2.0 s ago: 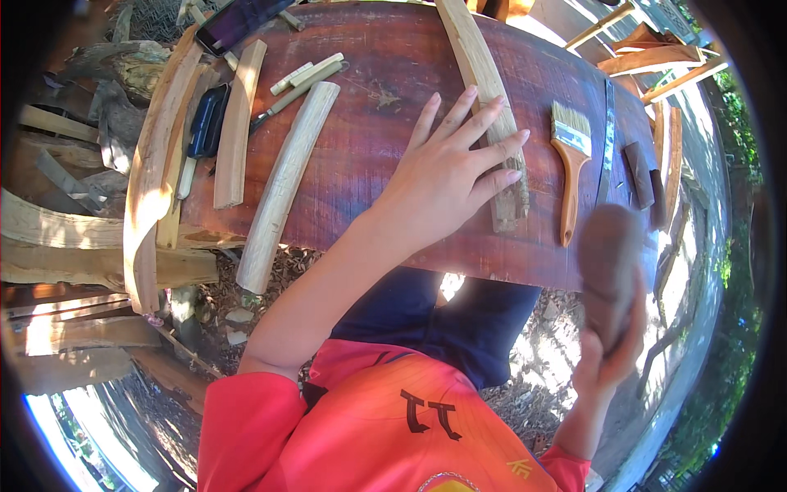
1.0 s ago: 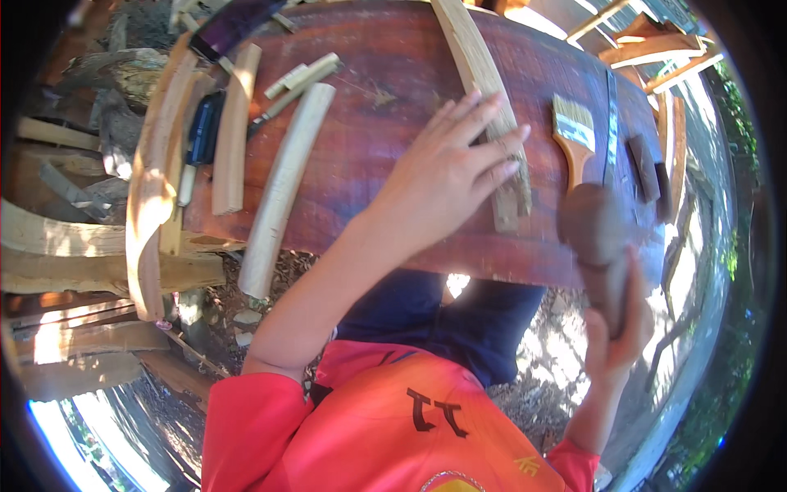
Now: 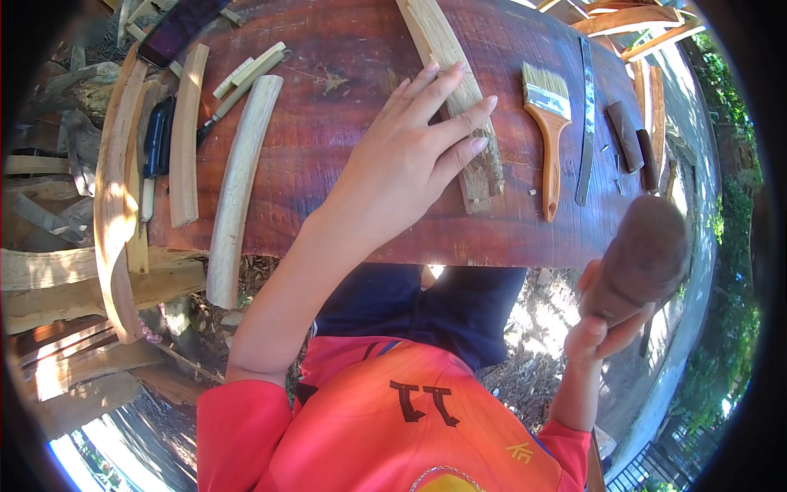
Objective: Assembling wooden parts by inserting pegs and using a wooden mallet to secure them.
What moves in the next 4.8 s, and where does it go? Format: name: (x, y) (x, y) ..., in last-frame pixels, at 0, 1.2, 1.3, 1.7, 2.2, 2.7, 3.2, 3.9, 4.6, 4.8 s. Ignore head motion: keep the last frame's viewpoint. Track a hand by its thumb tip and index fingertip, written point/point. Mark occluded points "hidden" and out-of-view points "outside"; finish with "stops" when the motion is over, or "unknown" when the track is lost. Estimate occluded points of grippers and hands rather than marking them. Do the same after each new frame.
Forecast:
dark brown wooden mallet: (637, 261) (517, 247) (549, 246) (548, 228) (526, 182) (531, 177) stops
small metal nail: (619, 187) (619, 187) (619, 187) (619, 187) (619, 187) (619, 187) hidden hidden (476, 203) (474, 205)
left hand: (479, 144)/(497, 104) (478, 145)/(491, 105) (479, 145)/(492, 106) (478, 146)/(493, 105) (467, 143)/(482, 104) (480, 160)/(493, 131) (475, 166)/(490, 128) (483, 203)/(498, 136) (474, 213)/(498, 141) (472, 211)/(496, 145)
right hand: (575, 325)/(630, 244) (532, 287)/(556, 234) (540, 303)/(585, 238) (542, 269)/(576, 229) (517, 219)/(564, 191) (624, 190)/(632, 184) (607, 148)/(613, 155) (533, 214)/(526, 186) (493, 217)/(498, 192) (490, 219)/(500, 199)

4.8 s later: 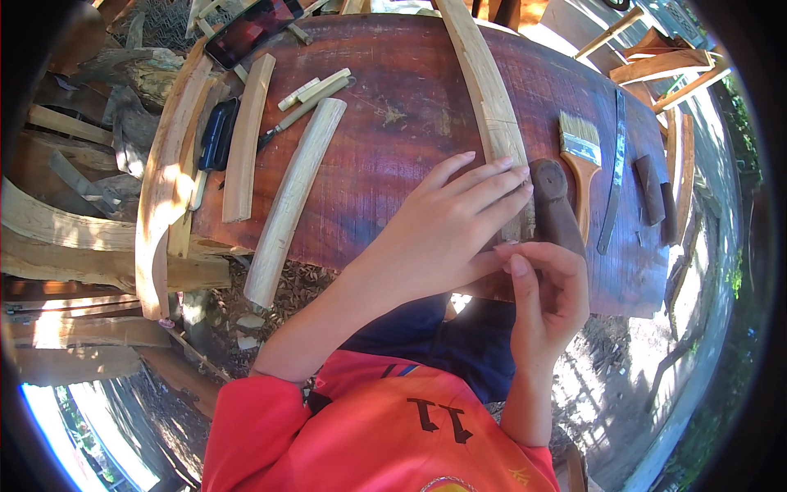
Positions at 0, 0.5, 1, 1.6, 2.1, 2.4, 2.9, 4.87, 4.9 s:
dark brown wooden mallet: (557, 215) (557, 215) (557, 215) (557, 215) (557, 215) (557, 215) (557, 215) (562, 231) (563, 231)
small metal nail: (507, 244) (511, 248) (509, 246) (514, 241) (514, 239) (516, 238) stops
left hand: (503, 250)/(531, 191) (498, 268)/(516, 243) (489, 259)/(501, 231) (495, 257)/(508, 229) (497, 252)/(507, 231) (502, 248)/(508, 230) (505, 248)/(510, 234) (511, 247)/(511, 240) (511, 247)/(511, 239)
right hand: (519, 258)/(529, 240) (521, 260)/(529, 248) (518, 261)/(523, 249) (528, 252)/(533, 241) (527, 251)/(532, 240) (525, 251)/(529, 238) (527, 249)/(530, 237) (554, 265)/(589, 241) (554, 266)/(590, 242)

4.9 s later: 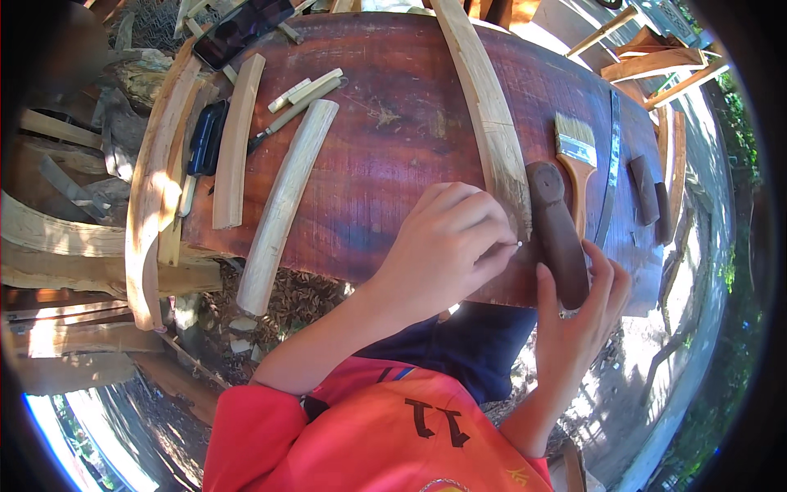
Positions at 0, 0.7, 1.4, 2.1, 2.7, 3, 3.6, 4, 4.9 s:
dark brown wooden mallet: (559, 234) (571, 236) (558, 287) (566, 290) (586, 296) (568, 287) (565, 288) (552, 288) (550, 286)
left hand: (508, 251)/(508, 244) (507, 248)/(507, 241) (507, 249)/(507, 242) (507, 250)/(505, 241) (508, 250)/(506, 242) (507, 249)/(505, 243) (504, 253)/(504, 241) (498, 255)/(501, 237) (572, 120)/(549, 100)
right hand: (550, 269)/(586, 244) (565, 274)/(599, 251) (553, 329)/(594, 295) (553, 332)/(600, 298) (553, 335)/(606, 299) (554, 331)/(598, 294) (553, 329)/(598, 289) (546, 327)/(585, 285) (541, 325)/(576, 287)

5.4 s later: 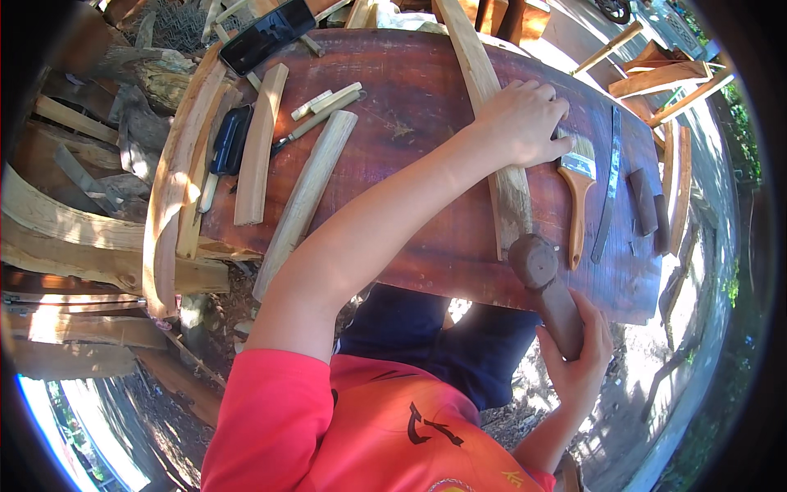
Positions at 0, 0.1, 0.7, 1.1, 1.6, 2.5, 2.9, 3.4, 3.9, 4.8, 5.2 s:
dark brown wooden mallet: (551, 294) (551, 293) (551, 298) (552, 297) (553, 295) (554, 296) (599, 303) (691, 358) (548, 286) (570, 284) (577, 258)
right hand: (540, 331)/(572, 291) (542, 332)/(574, 292) (544, 337)/(582, 295) (543, 335)/(574, 296) (545, 334)/(577, 295) (545, 335)/(577, 296) (564, 360)/(609, 317) (602, 382)/(631, 332) (555, 344)/(597, 302) (554, 330)/(592, 291) (564, 294)/(601, 267)

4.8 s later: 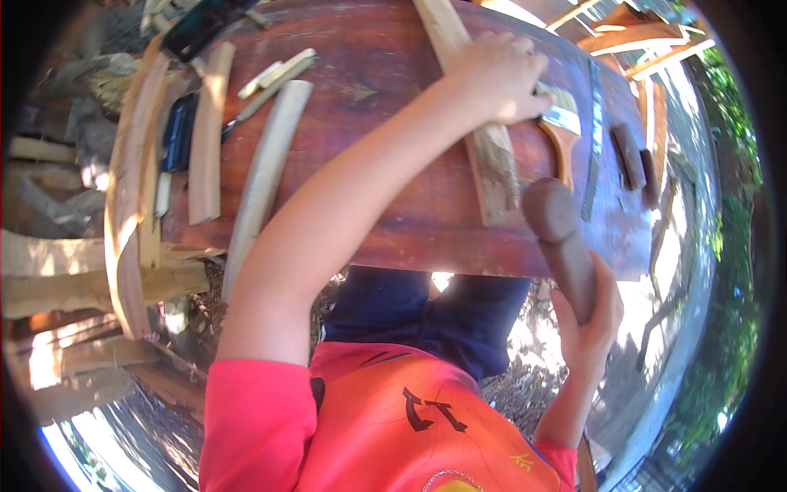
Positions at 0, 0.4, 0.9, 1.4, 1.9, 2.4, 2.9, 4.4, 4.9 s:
dark brown wooden mallet: (562, 246) (568, 217) (550, 186) stops
left hand: (551, 100)/(533, 70) (550, 100)/(532, 70) (550, 71)/(535, 57) (532, 104)/(517, 71) (470, 165)/(466, 124) (468, 171)/(461, 132) (466, 171)/(453, 122) (478, 174)/(454, 110) (481, 181)/(472, 114)
right hand: (549, 294)/(585, 252) (557, 257)/(594, 226) (552, 217)/(582, 188) (484, 222)/(512, 178) (490, 216)/(522, 171) (491, 213)/(522, 169) (491, 210)/(522, 163) (486, 222)/(495, 184) (490, 240)/(501, 194)

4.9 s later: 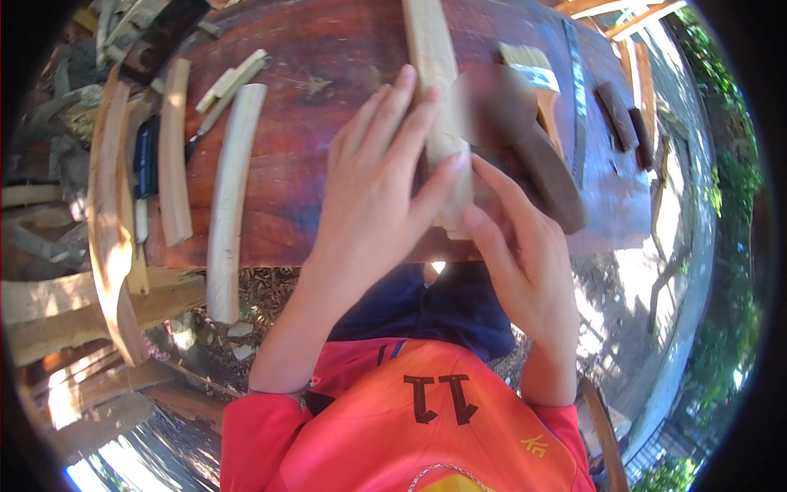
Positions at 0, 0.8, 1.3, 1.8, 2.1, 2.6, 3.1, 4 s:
left hand: (455, 159)/(435, 89) (471, 158)/(438, 83) (442, 148)/(399, 85) (518, 223)/(537, 185) (555, 258)/(579, 224) (530, 231)/(565, 184) (517, 228)/(553, 176) (421, 184)/(450, 146)
right hand: (471, 222)/(479, 171) (470, 232)/(489, 186) (492, 234)/(472, 179) (603, 196)/(615, 178) (616, 155)/(625, 152) (618, 140)/(621, 143) (618, 156)/(613, 146) (518, 234)/(536, 197)

